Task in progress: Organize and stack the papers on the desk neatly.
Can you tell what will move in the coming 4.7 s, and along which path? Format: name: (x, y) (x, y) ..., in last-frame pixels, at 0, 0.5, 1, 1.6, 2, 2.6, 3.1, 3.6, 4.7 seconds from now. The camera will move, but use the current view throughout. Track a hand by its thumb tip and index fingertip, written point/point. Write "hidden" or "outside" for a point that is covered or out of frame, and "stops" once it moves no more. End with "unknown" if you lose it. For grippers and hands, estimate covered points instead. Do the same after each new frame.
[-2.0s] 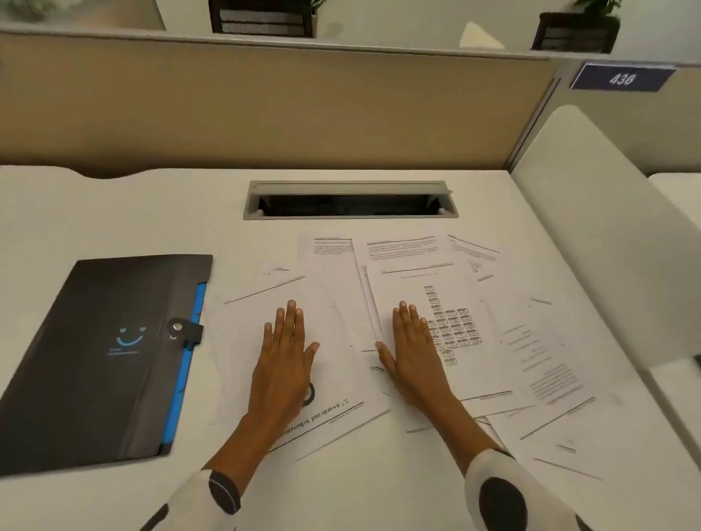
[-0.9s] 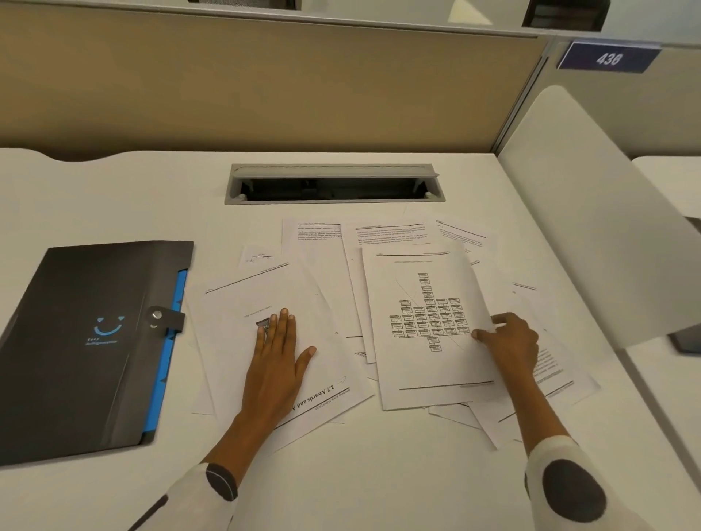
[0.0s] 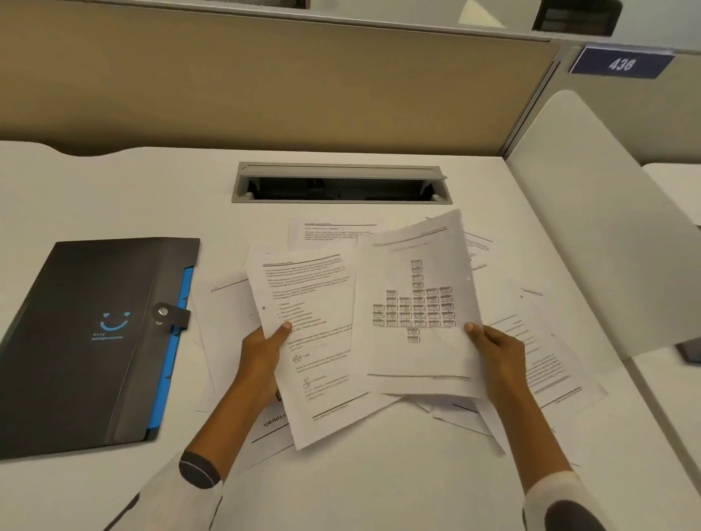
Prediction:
sheet with organization chart: (416, 309) (314, 334) (192, 365) (209, 353) (239, 352) (266, 342) hidden hidden hidden
sheet with bulleted text: (312, 339) (336, 429) (189, 483) hidden hidden hidden hidden hidden hidden
sheet with award pictures: (230, 339) (230, 339) (288, 340) (319, 305) (337, 282) (351, 295) (314, 343) (322, 342) hidden
sheet with sparse text and paragraph: (537, 361) (537, 361) (537, 361) (537, 361) (537, 361) (537, 361) (537, 361) (500, 344) (324, 350)
left hand: (292, 323)/(292, 316) (279, 325)/(278, 322) (153, 371)/(150, 364) (172, 361)/(170, 352) (205, 357)/(204, 349) (255, 329)/(251, 323) (267, 335)/(258, 325) (276, 337)/(268, 324) (278, 336)/(272, 327)
right hand: (466, 325)/(460, 335) (366, 317)/(375, 338) (322, 339)/(359, 321) (385, 302)/(400, 305) (405, 285)/(411, 287) (417, 310)/(421, 309) (398, 315)/(412, 303) (439, 312)/(441, 325) (375, 313)/(398, 300)

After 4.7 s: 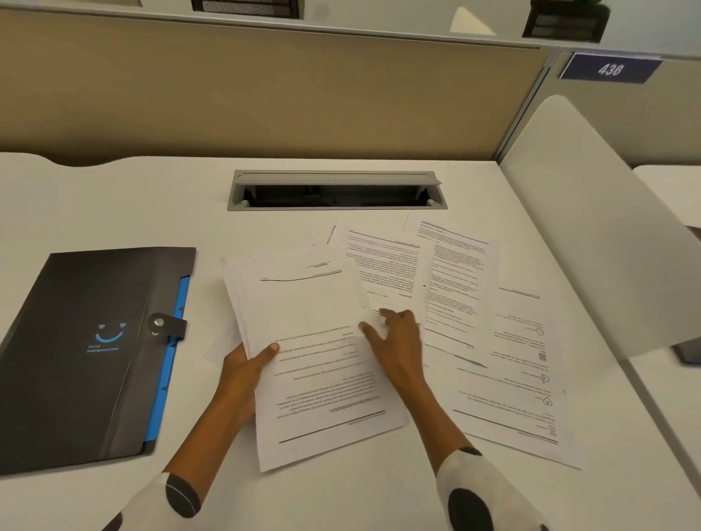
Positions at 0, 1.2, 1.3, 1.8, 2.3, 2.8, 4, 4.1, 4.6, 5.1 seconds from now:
sheet with sparse text and paragraph: (320, 361) (280, 366) (276, 367) (282, 359) (304, 351) hidden hidden hidden hidden hidden
papers with text and table: (386, 279) (383, 304) (364, 306) (423, 290) (389, 304) (333, 322) (350, 274) (341, 265) (334, 260) (342, 268)
left hand: (275, 345)/(269, 335) (233, 350)/(227, 344) (234, 350)/(227, 344) (237, 346)/(233, 340) (276, 320)/(280, 326) (292, 315)/(291, 304) (313, 323)/(305, 294) (298, 303)/(290, 291) (182, 229)/(233, 202) (221, 211)/(257, 204)
right hand: (372, 319)/(394, 306) (421, 323)/(440, 334) (404, 323)/(421, 331) (468, 315)/(478, 311) (427, 333)/(430, 325) (387, 318)/(403, 300) (372, 301)/(380, 289) (368, 296)/(372, 285) (374, 299)/(382, 284) (376, 290)/(388, 250)

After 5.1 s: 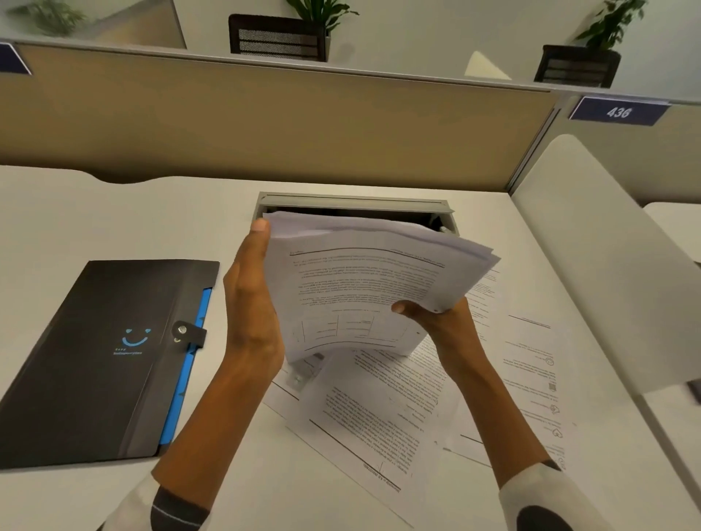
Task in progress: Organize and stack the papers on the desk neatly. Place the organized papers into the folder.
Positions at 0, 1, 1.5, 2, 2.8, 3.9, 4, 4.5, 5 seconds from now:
papers with text and table: (361, 285) (351, 268) (180, 319) (181, 345) (174, 344) stops
sheet with dense paragraphs: (378, 416) (378, 416) (378, 416) (386, 377) (387, 353) (335, 336) stops
hole-punched text sheet: (484, 307) (484, 307) (484, 307) (484, 307) (484, 307) (466, 296) (470, 299) (506, 371) (506, 368)
sheet with icon list: (531, 389) (531, 389) (531, 389) (531, 389) (531, 389) (531, 389) (531, 389) (531, 389) (553, 461)
left hand: (259, 229)/(289, 224) (288, 311)/(287, 297) (137, 344)/(133, 344) (132, 362)/(98, 364) (329, 347)/(329, 335) (288, 329)/(274, 323) stops
right hand: (390, 308)/(403, 271) (408, 231)/(414, 220) (410, 371)/(454, 358) (426, 379)/(470, 345) (434, 343)/(436, 340) (470, 344)/(503, 345) (486, 348)/(502, 352) (535, 434)/(562, 446) (554, 423)/(573, 418)

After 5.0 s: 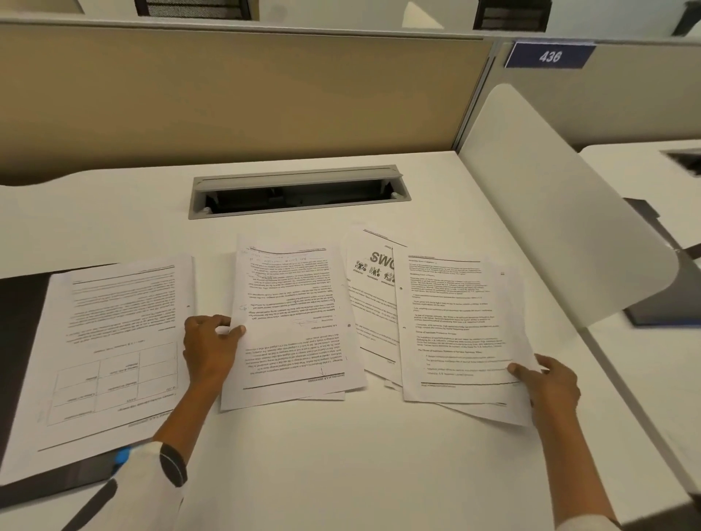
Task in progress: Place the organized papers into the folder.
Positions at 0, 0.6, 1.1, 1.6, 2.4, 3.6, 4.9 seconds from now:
sheet with dense paragraphs: (290, 322) (293, 322) (271, 313) (292, 391) hidden hidden hidden
hole-punched text sheet: (455, 326) (466, 263) (536, 266) (402, 290) (383, 268) (203, 311) hidden
sheet with icon list: (498, 411) (532, 227) (610, 230) (443, 263) (424, 240) hidden hidden
SWOT sheet: (375, 301) (374, 261) (425, 256) (303, 298) (288, 328) hidden hidden
papers with gray diagram: hidden hidden hidden hidden hidden (295, 283) (258, 306)
left hand: (242, 325)/(227, 321) (243, 330)/(235, 325) (222, 330)/(218, 320) (245, 328)/(256, 329) (237, 344)/(237, 338) (184, 345)/(177, 322) (240, 330)/(236, 311)
right hand: (511, 367)/(528, 359) (516, 324)/(518, 317) (580, 337)/(580, 328) (466, 334)/(467, 325) (444, 311)/(445, 305) (363, 304)/(373, 305) (347, 293)/(356, 275)

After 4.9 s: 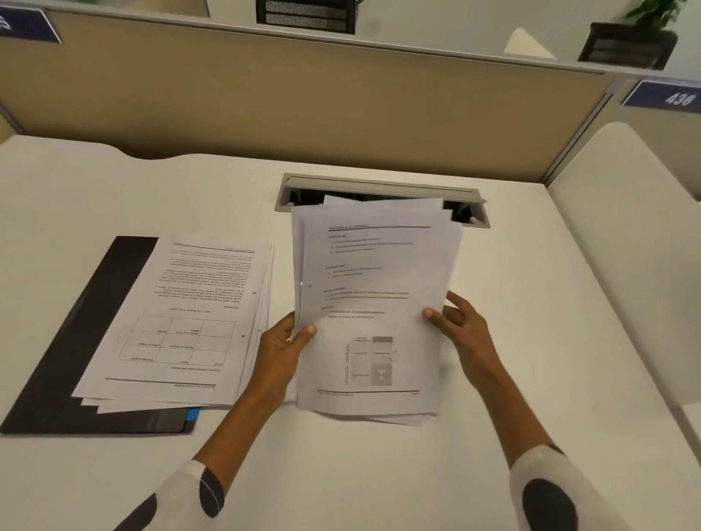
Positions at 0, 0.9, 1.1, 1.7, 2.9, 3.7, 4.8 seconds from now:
papers with text and table: (184, 321) (184, 321) (184, 321) (184, 321) (205, 304) (335, 411) hidden
papers with gray diagram: (372, 312) (384, 288) (379, 292) (369, 268) (278, 308) (346, 321) (382, 263)
left hand: (315, 325)/(313, 307) (310, 259)/(298, 228) (295, 233)/(298, 214) (305, 276)/(311, 264) (188, 314)/(189, 307) (288, 330)/(287, 325) (312, 291)/(311, 270)
right hand: (423, 312)/(431, 295) (420, 298)/(425, 254) (413, 305)/(420, 257) (406, 313)/(403, 303) (316, 335)/(319, 336) (384, 347)/(386, 354) (430, 279)/(422, 267)

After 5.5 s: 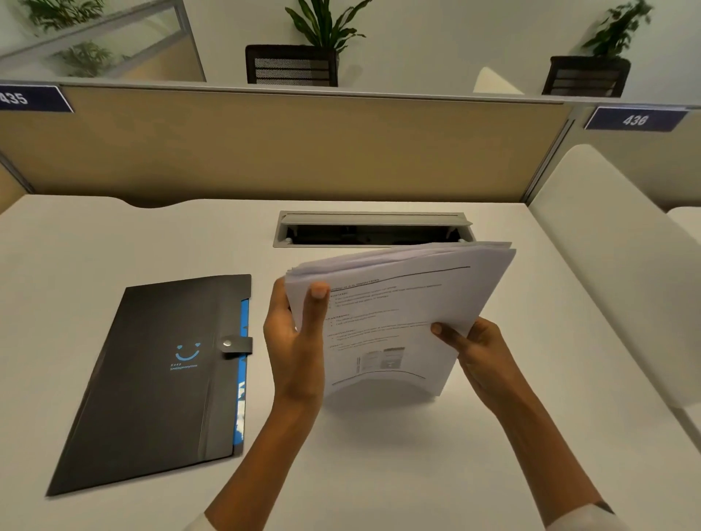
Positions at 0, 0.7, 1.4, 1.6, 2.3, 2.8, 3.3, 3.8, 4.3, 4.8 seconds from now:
papers with gray diagram: (389, 320) (409, 320) (410, 320) (409, 317) (391, 315) (396, 314) (403, 340) (405, 340) (405, 340) (405, 331)
left hand: (316, 287)/(320, 270) (319, 267)/(344, 285) (366, 280)/(356, 260) (352, 264)/(357, 254) (340, 242)/(345, 236) (277, 252)/(269, 249) (252, 368)/(211, 352) (249, 378)/(210, 353) (246, 383)/(209, 356) (211, 390)/(208, 409)
right hand: (434, 326)/(427, 309) (520, 243)/(462, 254) (504, 247)/(479, 254) (504, 250)/(468, 251) (428, 358)/(422, 345) (441, 359)/(436, 359) (444, 377)/(445, 380) (444, 376)/(446, 378) (445, 376)/(446, 376) (446, 372)/(445, 368)

